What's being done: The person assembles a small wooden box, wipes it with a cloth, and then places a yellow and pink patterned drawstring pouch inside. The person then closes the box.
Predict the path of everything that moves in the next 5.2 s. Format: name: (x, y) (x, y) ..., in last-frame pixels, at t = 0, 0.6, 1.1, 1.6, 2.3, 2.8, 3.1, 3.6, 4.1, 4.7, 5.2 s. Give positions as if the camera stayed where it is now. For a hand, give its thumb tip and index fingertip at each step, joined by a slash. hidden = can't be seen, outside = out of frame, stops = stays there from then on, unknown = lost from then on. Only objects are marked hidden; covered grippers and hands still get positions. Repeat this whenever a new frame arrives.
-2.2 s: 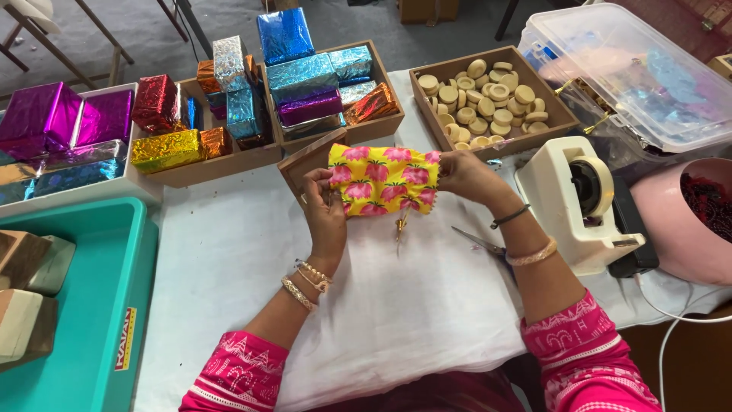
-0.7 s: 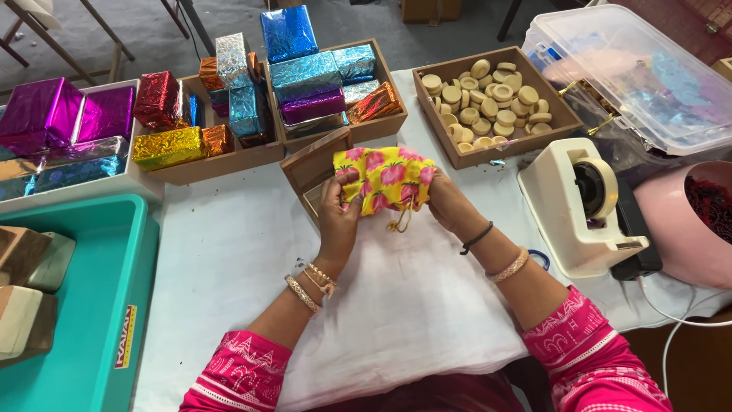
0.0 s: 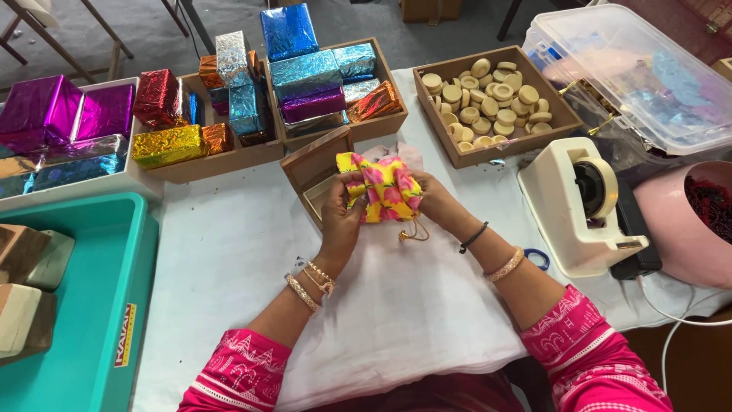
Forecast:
yellow and pink floral drawstring pouch: (382, 187) (385, 190) (393, 191) (390, 191) (398, 187) (400, 196) (405, 191) (388, 199) (390, 203) (399, 191) (400, 199)
left hand: (369, 194)/(364, 176) (365, 186)/(365, 167) (355, 185)/(356, 166) (363, 195)/(364, 179) (368, 187)/(364, 184) (370, 191)/(369, 184) (375, 193)/(371, 186) (351, 180)/(354, 173) (366, 185)/(359, 178) (349, 172)/(350, 179) (358, 175)/(359, 179)
right hand: (394, 194)/(387, 183) (387, 209)/(384, 195) (408, 190)/(393, 182) (398, 205)/(398, 195) (408, 178)/(386, 174) (403, 181)/(384, 184) (393, 189)/(381, 184) (399, 191)/(377, 189) (389, 205)/(377, 192) (395, 186)/(378, 182) (394, 210)/(380, 192)

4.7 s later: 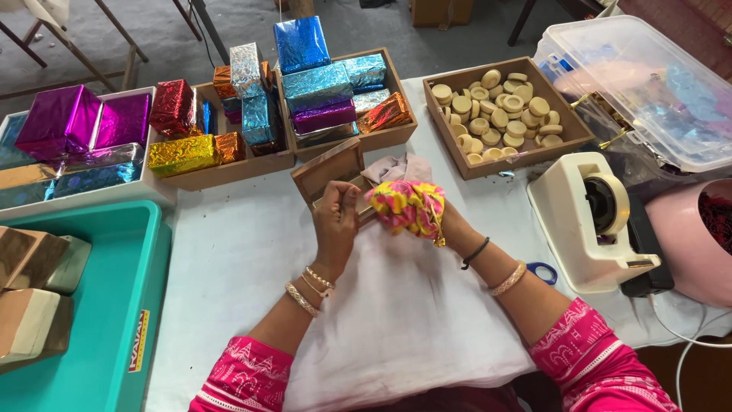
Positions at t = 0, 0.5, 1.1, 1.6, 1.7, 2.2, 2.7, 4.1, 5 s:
yellow and pink floral drawstring pouch: (407, 207) (408, 216) (400, 216) (406, 226) (407, 224) (407, 233) (407, 218) (402, 208) (395, 207)
left hand: (357, 188)/(359, 195) (367, 193)/(367, 196) (412, 237)/(401, 231) (394, 230)/(396, 205) (395, 234)/(400, 200) (396, 237)/(407, 215) (394, 238)/(395, 205) (393, 232)/(391, 218) (385, 223)/(390, 211)
right hand: (403, 202)/(386, 198) (402, 226)/(388, 208) (406, 232)/(409, 224) (408, 217)/(418, 196) (411, 227)/(411, 192) (408, 232)/(408, 200) (409, 202)/(405, 193) (401, 208)/(406, 179) (389, 219)/(399, 180)

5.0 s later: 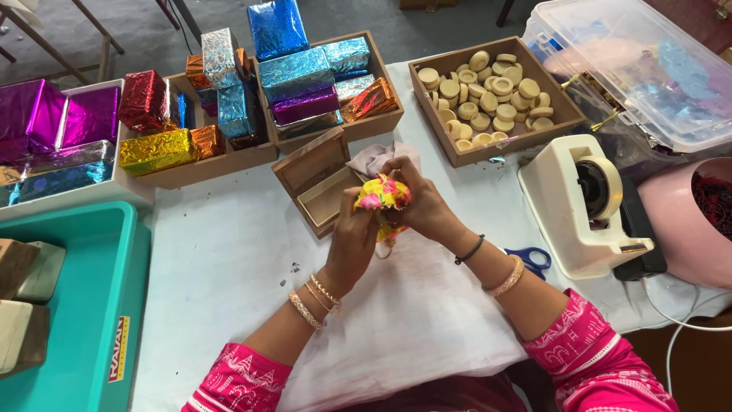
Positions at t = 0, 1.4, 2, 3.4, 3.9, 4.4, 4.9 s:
left hand: (373, 216)/(377, 203) (373, 218)/(376, 210) (378, 221)/(379, 207) (373, 216)/(375, 208) (378, 218)/(390, 201) (371, 219)/(365, 216) (386, 220)/(377, 214)
right hand: (377, 211)/(386, 171) (390, 200)/(394, 166) (387, 208)/(389, 162) (399, 182)/(392, 172) (399, 185)/(395, 174) (391, 200)/(387, 185) (395, 185)/(401, 161)

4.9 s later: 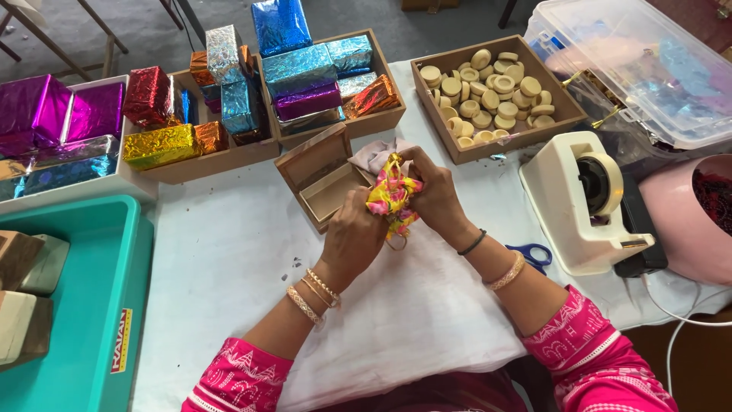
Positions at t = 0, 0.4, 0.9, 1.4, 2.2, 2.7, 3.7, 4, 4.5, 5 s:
yellow and pink floral drawstring pouch: (392, 197) (392, 196) (392, 192) (392, 192) (389, 191) (389, 190) (388, 191) (370, 189) (356, 180) (360, 178)
left hand: (387, 218)/(379, 212) (386, 226)/(385, 217) (384, 223)/(382, 210) (385, 223)/(384, 210) (379, 220)/(373, 214) (373, 216)/(370, 210) (374, 209)/(371, 205) (355, 202)/(362, 170) (346, 190)/(346, 162) (328, 179)/(330, 160)
right hand: (397, 183)/(402, 160) (397, 208)/(397, 176) (398, 207)/(399, 182) (395, 205)/(397, 163) (399, 206)/(390, 166) (398, 200)/(389, 161) (419, 168)/(394, 162) (395, 200)/(379, 159) (384, 209)/(371, 159) (390, 181)/(384, 171)

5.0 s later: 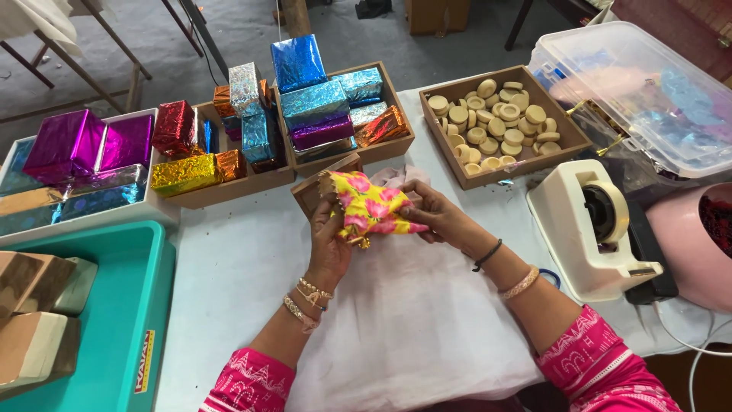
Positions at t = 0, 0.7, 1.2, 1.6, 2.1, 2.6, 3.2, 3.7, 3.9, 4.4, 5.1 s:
yellow and pink floral drawstring pouch: (372, 207) (377, 214) (404, 223) (404, 219) (412, 238) (414, 231) (451, 200) (449, 203) (446, 208) (445, 221) (446, 214)
left hand: (341, 208)/(344, 190) (383, 240)/(376, 208) (398, 210)/(399, 176) (396, 201)/(389, 189) (406, 228)/(399, 222) (464, 260)/(454, 245) (409, 192)/(419, 181) (402, 184)/(421, 180) (398, 182)/(419, 179) (405, 189)/(421, 188) (409, 205)/(403, 175)
right hand: (402, 211)/(395, 199) (407, 231)/(407, 212) (429, 223)/(425, 212) (427, 226)/(420, 218) (427, 283)/(414, 274) (400, 245)/(391, 220) (441, 209)/(427, 190) (436, 200)/(422, 182) (452, 199)/(437, 187) (445, 226)/(429, 210) (422, 237)/(418, 193)

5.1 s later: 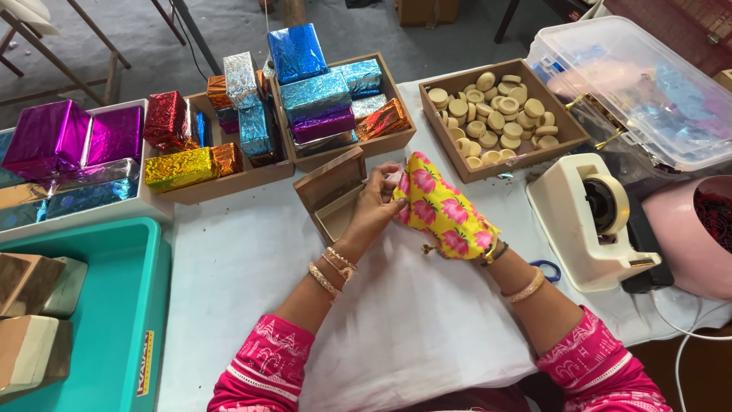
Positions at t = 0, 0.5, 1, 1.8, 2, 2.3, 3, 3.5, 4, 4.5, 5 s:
left hand: (406, 199)/(400, 168) (404, 184)/(401, 174) (389, 174)/(388, 176) (401, 188)/(400, 192) (405, 192)/(404, 195) (401, 196)/(399, 200) (392, 177)/(392, 182) (408, 186)/(405, 183) (414, 188)/(408, 178) (396, 179)/(393, 176) (363, 161)/(362, 162)
right hand: (419, 231)/(416, 187) (439, 202)/(419, 186) (418, 207)/(406, 184) (406, 208)/(402, 178) (406, 204)/(402, 193) (407, 209)/(405, 193) (425, 206)/(414, 186) (413, 208)/(406, 188) (421, 199)/(410, 179) (433, 200)/(411, 174) (424, 213)/(413, 188)

